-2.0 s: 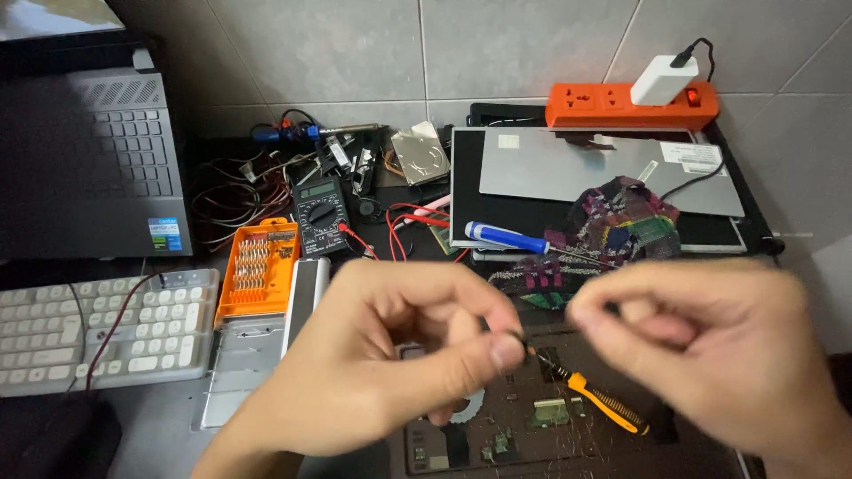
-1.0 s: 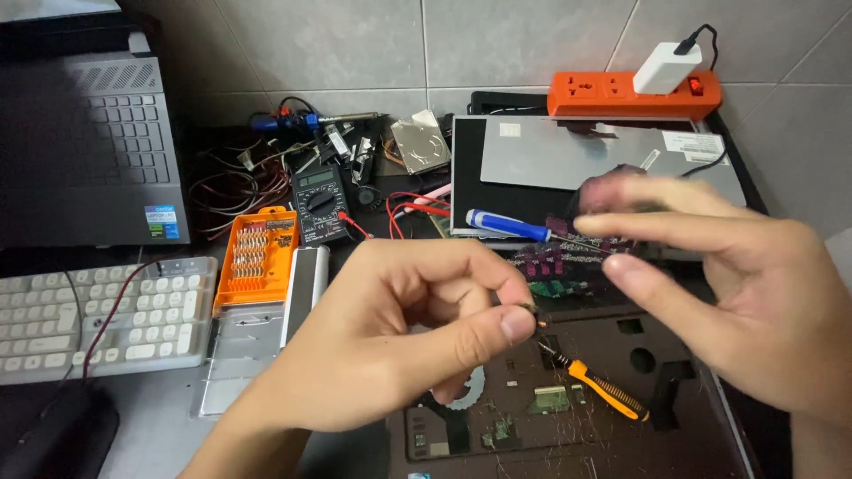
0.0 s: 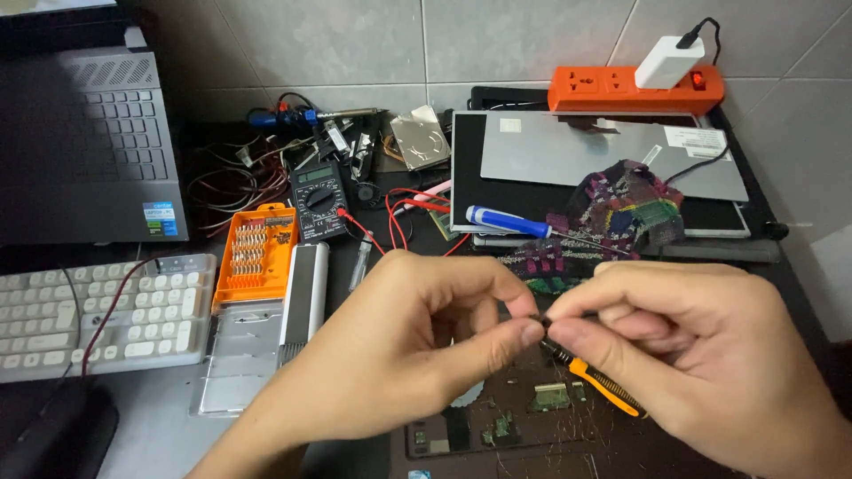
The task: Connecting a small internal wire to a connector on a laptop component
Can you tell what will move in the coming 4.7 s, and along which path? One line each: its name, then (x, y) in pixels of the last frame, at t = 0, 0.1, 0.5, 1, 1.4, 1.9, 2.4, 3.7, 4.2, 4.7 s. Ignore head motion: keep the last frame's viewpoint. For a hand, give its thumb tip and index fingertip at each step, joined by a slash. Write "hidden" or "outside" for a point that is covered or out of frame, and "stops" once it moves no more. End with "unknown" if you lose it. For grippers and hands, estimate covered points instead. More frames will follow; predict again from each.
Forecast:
small black copper-wound coil component: (541, 323) (544, 334) (539, 298) (553, 275) (565, 282) (562, 291) (561, 312) (534, 264) (562, 346) (522, 274)
thin copper wire: hidden hidden (550, 301) (563, 283) (565, 288) (568, 295) (571, 302) (558, 293) (594, 319) (580, 310)
left hand: (538, 332)/(528, 344) (542, 343)/(531, 356) (537, 304)/(525, 316) (541, 282)/(543, 274) (550, 295)/(550, 287) (549, 305)/(550, 295) (554, 322)/(553, 326) (524, 272)/(523, 275) (558, 348)/(548, 360) (508, 278)/(502, 295)
right hand: (556, 335)/(546, 334) (558, 342)/(546, 345) (558, 310)/(556, 310) (576, 294)/(572, 291) (588, 287)/(580, 275) (586, 300)/(577, 289) (591, 294)/(574, 289) (595, 324)/(574, 312) (627, 279)/(616, 265) (568, 341)/(558, 323)

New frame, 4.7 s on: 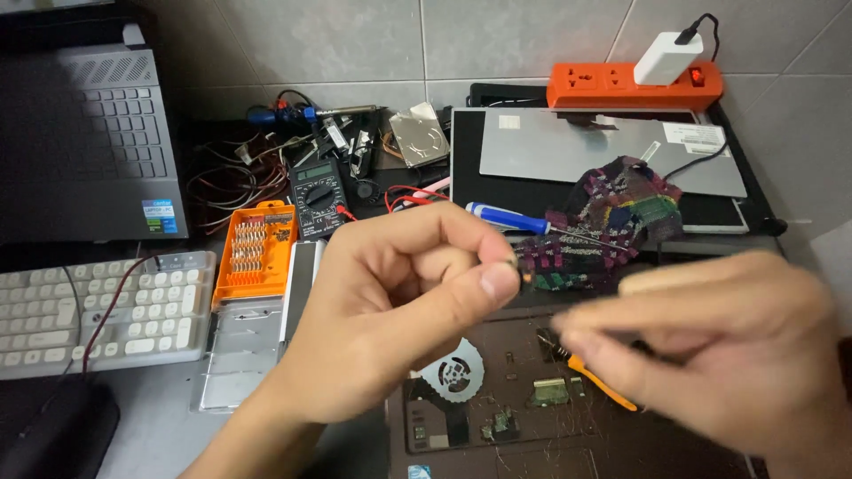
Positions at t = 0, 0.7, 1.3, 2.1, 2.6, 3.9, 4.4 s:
small black copper-wound coil component: (518, 270) (508, 245) (474, 216) (538, 280) (551, 284) (556, 323) (540, 288)
thin copper wire: (577, 307) (558, 295) (530, 267) hidden hidden (575, 305) (563, 296)
left hand: (504, 274)/(499, 291) (497, 249)/(500, 261) (460, 222)/(467, 229) (526, 289)/(530, 290) (539, 292)/(538, 293) (551, 328)/(540, 337) (529, 297)/(529, 297)
right hand: (565, 338)/(555, 319) (617, 340)/(592, 317) (589, 306)/(570, 291) (569, 350)/(554, 262) (578, 305)/(562, 302) (600, 292)/(586, 301) (584, 301)/(585, 313)

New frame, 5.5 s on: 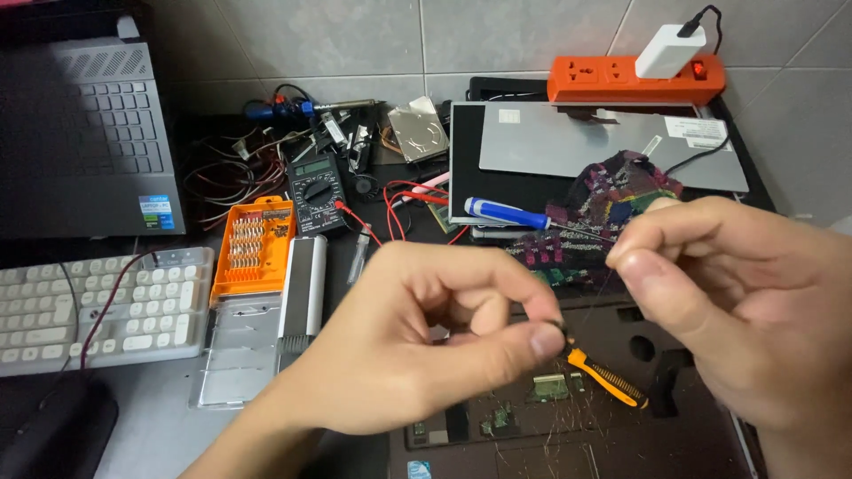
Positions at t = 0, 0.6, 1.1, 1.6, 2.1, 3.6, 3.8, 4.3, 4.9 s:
small black copper-wound coil component: (562, 333) (520, 255) (565, 332) (544, 273) (537, 260) (565, 302) (576, 332) (551, 277) (551, 273)
thin copper wire: (592, 299) (563, 283) (596, 305) (580, 277) hidden hidden hidden hidden hidden
left hand: (557, 339)/(551, 346) (507, 261)/(514, 265) (561, 341)/(549, 349) (542, 278)/(534, 289) (525, 260)/(525, 282) (557, 308)/(558, 310) (572, 339)/(566, 346) (539, 282)/(540, 286) (541, 280)/(541, 289)
right hand: (633, 258)/(622, 258) (605, 301)/(591, 302) (640, 272)/(628, 277) (632, 277)/(614, 276) (609, 272)/(599, 281) (653, 246)/(637, 258) (652, 266)/(635, 280) (623, 283)/(612, 307) (614, 280)/(601, 273)

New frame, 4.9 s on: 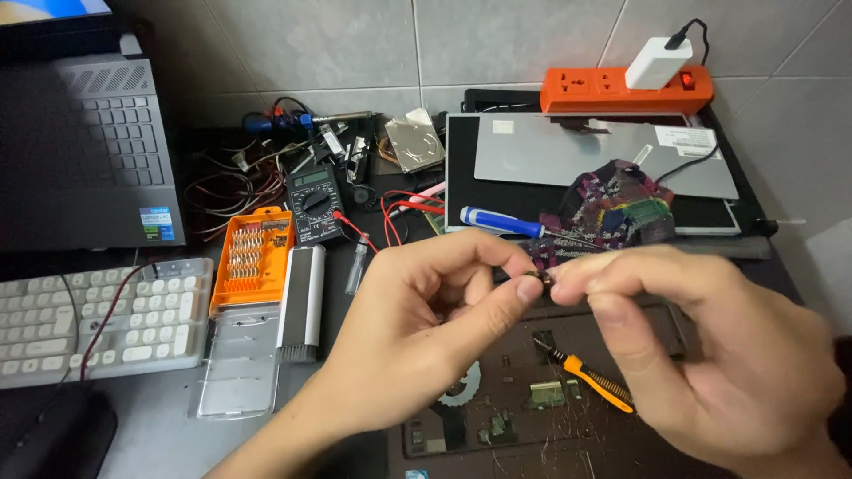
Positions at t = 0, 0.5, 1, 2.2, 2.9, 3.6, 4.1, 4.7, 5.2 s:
small black copper-wound coil component: (542, 279) (539, 286) (545, 291) (544, 293) (551, 309) (545, 295) (535, 281) (553, 321) (512, 252)
thin copper wire: hidden hidden hidden (556, 295) (568, 296) (565, 284) (561, 302) (580, 290) (546, 269)
left hand: (532, 286)/(533, 295) (532, 288)/(529, 299) (537, 298)/(533, 308) (536, 301)/(530, 310) (546, 314)/(542, 318) (536, 302)/(533, 306) (532, 288)/(523, 298) (550, 327)/(537, 335) (504, 254)/(502, 266)
right hand: (603, 285)/(591, 279) (673, 284)/(660, 282) (615, 286)/(593, 280) (574, 291)/(574, 291) (589, 270)/(585, 275) (584, 266)/(584, 271) (589, 318)/(583, 316) (613, 250)/(611, 267) (582, 278)/(585, 292)

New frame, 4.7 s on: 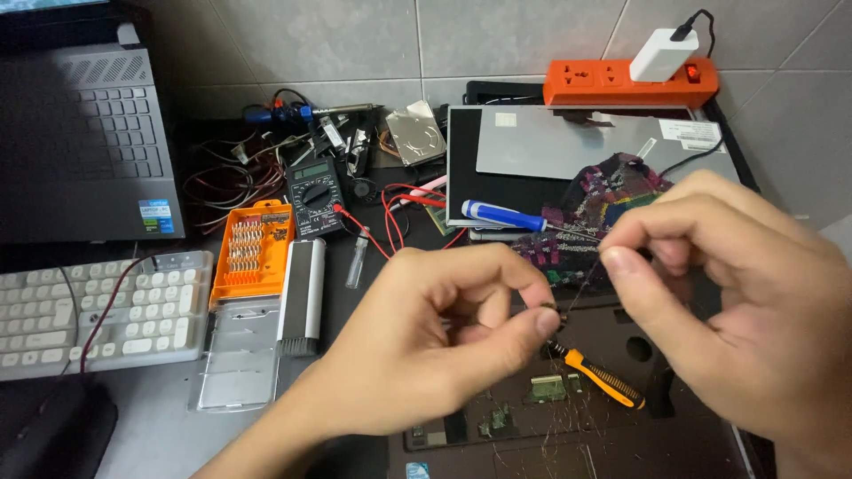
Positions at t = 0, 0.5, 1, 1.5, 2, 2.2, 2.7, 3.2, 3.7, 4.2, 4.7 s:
small black copper-wound coil component: (555, 315) (514, 245) (538, 290) (534, 274) (507, 246) (503, 243) (537, 291) (543, 292) (542, 313) (540, 304) (542, 294)
thin copper wire: (583, 285) (549, 263) (583, 269) (563, 265) (573, 256) (577, 253) (587, 244) hidden hidden hidden (560, 295)
left hand: (553, 321)/(539, 330) (506, 247)/(504, 259) (537, 296)/(523, 311) (529, 279)/(522, 289) (505, 249)/(498, 266) (498, 244)/(499, 258) (535, 295)/(521, 305) (538, 298)/(535, 308) (536, 321)/(527, 328) (530, 310)/(516, 310) (533, 301)/(530, 306)
right hand: (617, 243)/(614, 261) (584, 272)/(588, 286) (635, 234)/(628, 247) (594, 257)/(595, 267) (629, 299)/(625, 304) (599, 278)/(602, 294) (642, 201)/(625, 185) (577, 302)/(542, 275) (561, 313)/(553, 316) (558, 310)/(567, 311) (582, 279)/(584, 285)

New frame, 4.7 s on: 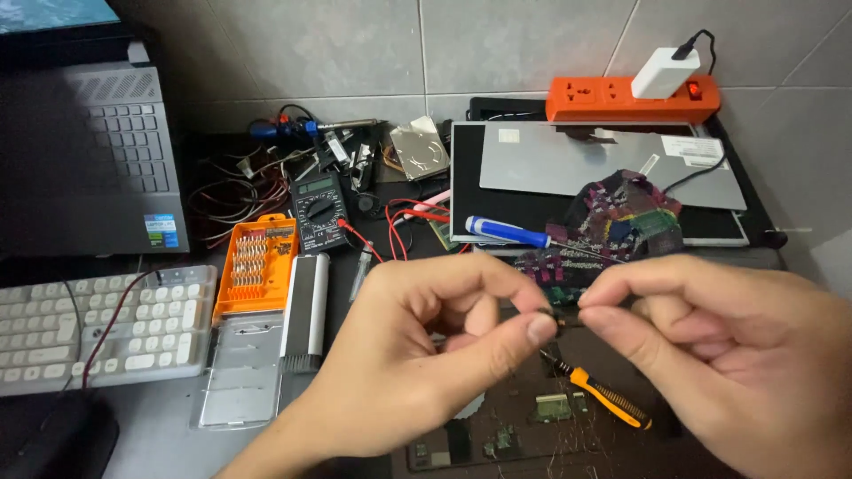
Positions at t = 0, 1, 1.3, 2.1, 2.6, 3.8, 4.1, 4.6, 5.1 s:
small black copper-wound coil component: (552, 319) (531, 287) (540, 353) (533, 320) (528, 287) (513, 276) (493, 234) (551, 359) (470, 249)
thin copper wire: (570, 317) (566, 315) (575, 329) (591, 305) (580, 290) (587, 294) (558, 288) (615, 312) (550, 291)
left hand: (544, 327)/(540, 331) (522, 292)/(516, 298) (537, 357)/(526, 368) (526, 326)/(514, 327) (519, 298)/(523, 287) (499, 281)/(507, 272) (480, 246)/(487, 230) (544, 360)/(543, 361) (463, 258)/(466, 260)
right hand: (591, 301)/(593, 307) (610, 339)/(601, 342) (606, 295)/(606, 297) (647, 283)/(637, 284) (638, 284)/(628, 289) (649, 302)/(645, 304) (619, 334)/(610, 334) (686, 261)/(677, 261) (627, 327)/(618, 332)

